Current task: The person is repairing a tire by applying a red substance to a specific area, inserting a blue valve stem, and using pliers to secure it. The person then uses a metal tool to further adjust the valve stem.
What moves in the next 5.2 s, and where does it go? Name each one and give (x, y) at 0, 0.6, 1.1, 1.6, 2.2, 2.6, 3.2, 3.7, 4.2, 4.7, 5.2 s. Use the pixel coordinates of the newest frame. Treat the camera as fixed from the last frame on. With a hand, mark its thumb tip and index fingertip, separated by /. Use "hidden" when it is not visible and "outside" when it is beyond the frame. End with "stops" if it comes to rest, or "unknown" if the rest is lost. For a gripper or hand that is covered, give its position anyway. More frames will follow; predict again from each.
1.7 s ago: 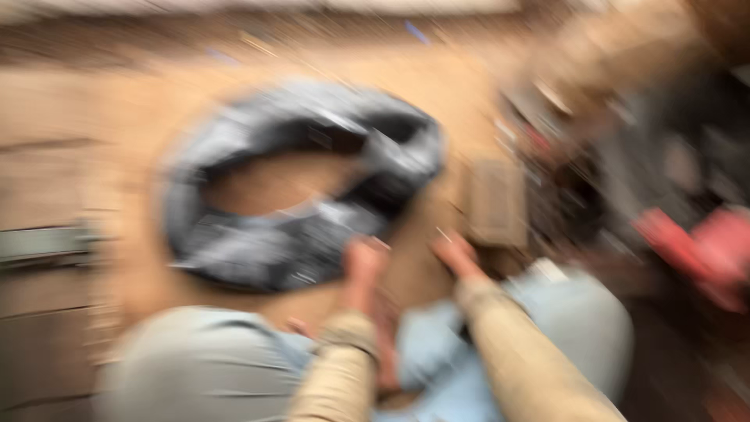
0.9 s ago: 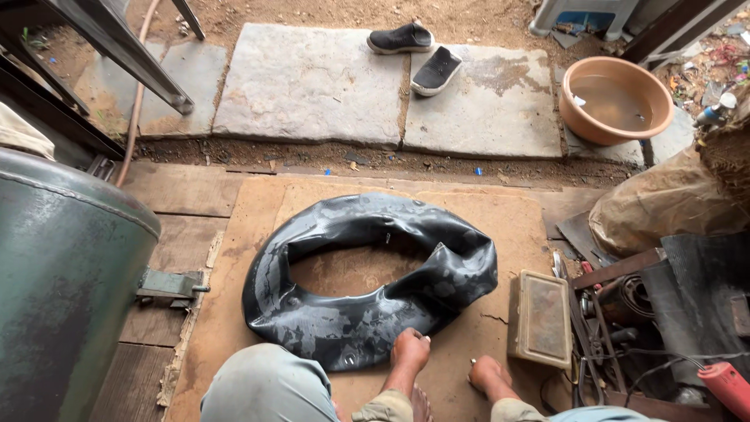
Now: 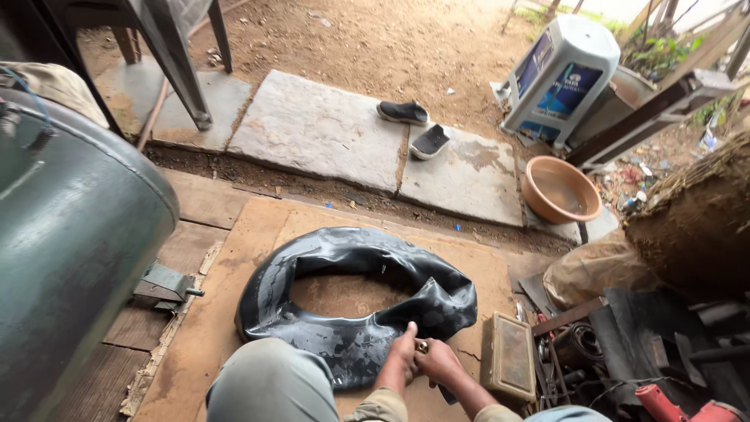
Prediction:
black rubber inner tube: (354, 331) (354, 331) (354, 331) (354, 331) (354, 331) (354, 331) (351, 304) (424, 236) (395, 247) (356, 296) (336, 294)
black air hose with metal nozzle: (422, 347) (340, 338) hidden hidden hidden hidden hidden hidden hidden hidden hidden
left hand: (412, 319)/(432, 339) (333, 312)/(338, 318) (274, 302)/(274, 307) (296, 305)/(299, 307) (338, 317)/(342, 333) (317, 331)/(313, 351) (318, 296)/(305, 303) (459, 178)/(451, 188) (383, 227)/(374, 214) (338, 316)/(333, 317) (348, 280)/(339, 283)
right hand: (413, 351)/(415, 349) (338, 356)/(333, 345) outside (318, 410)/(306, 399) (338, 344)/(344, 338) (370, 311)/(367, 316) (362, 322)/(373, 299) (393, 251)/(391, 247) (412, 304)/(417, 288) (403, 347)/(402, 347) (412, 264)/(413, 265)

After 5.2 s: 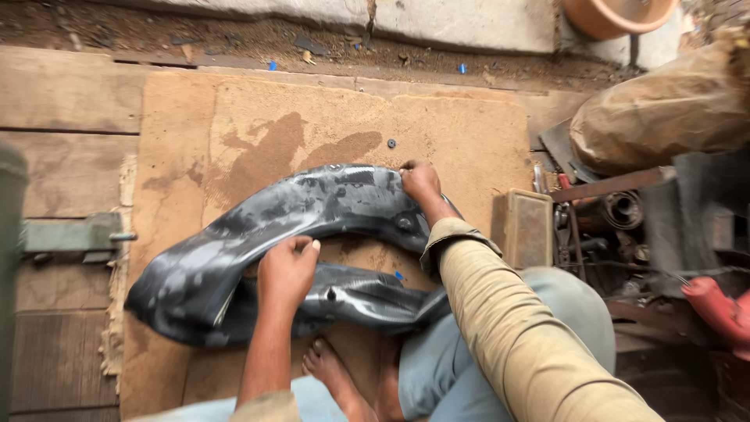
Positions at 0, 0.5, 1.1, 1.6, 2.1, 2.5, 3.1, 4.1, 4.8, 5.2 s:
black rubber inner tube: (307, 211) (307, 211) (307, 211) (307, 211) (307, 211) (307, 211) (307, 211) (318, 231) (324, 232) (328, 229)
small metal valve tool: hidden (388, 151) (383, 191) (377, 244) (378, 246) (370, 253) (359, 262) (351, 301) (350, 299) hidden
left hand: (316, 242)/(307, 242) (300, 231)/(292, 236) (311, 242)/(316, 233) (304, 269)/(302, 263) (330, 281)/(324, 280) (344, 290)/(341, 289) (344, 302)/(352, 297) (352, 307)/(351, 299) stops
right hand: (400, 170)/(401, 168) (389, 146)/(391, 143) (442, 62)/(443, 68) (384, 245)/(370, 228) (379, 254)/(370, 243) (367, 268)/(361, 260) (361, 261)/(357, 256) (352, 291)/(352, 286) (353, 294)/(349, 288) (352, 298)/(359, 291)

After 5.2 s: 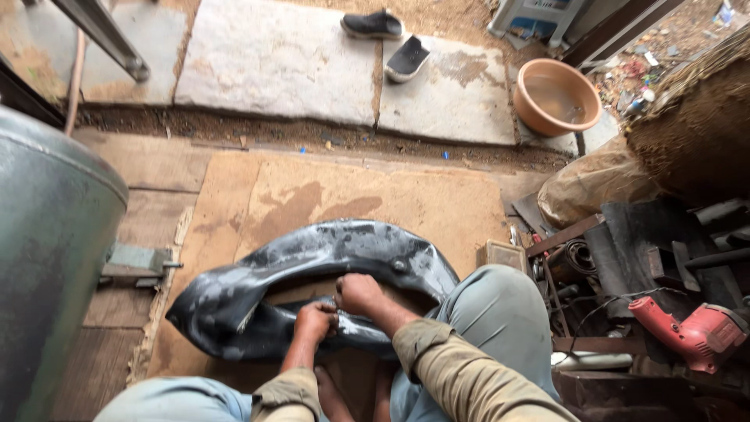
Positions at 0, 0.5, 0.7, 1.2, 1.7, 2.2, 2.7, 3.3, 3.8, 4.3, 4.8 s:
left hand: (338, 315)/(336, 310) (338, 310)/(336, 307) (336, 312)/(336, 307) (337, 311)/(335, 309) (338, 296)/(339, 295) (338, 312)/(336, 306) (336, 315)/(332, 308) (333, 313)/(334, 311) stops
right hand: (335, 298)/(341, 295) (333, 300)/(342, 301) (328, 302)/(344, 301) (329, 301)/(341, 298) (327, 314)/(337, 305) (337, 308)/(338, 305) (331, 305)/(343, 300) (335, 301)/(347, 300) (326, 308)/(342, 298) stops

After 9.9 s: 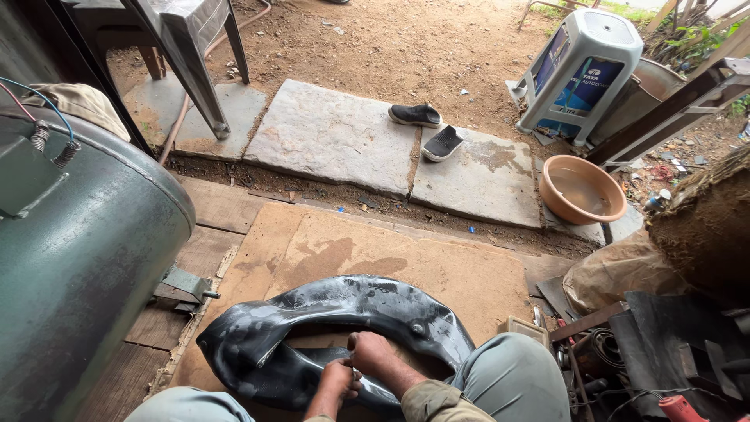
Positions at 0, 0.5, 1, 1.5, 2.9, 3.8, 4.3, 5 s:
right hand: (348, 361)/(354, 351) (354, 350)/(366, 350) (359, 355)/(360, 350) (359, 354)/(359, 351) (358, 354)/(364, 351) (355, 360)/(369, 360) (350, 370)/(364, 359) (351, 361)/(358, 358)

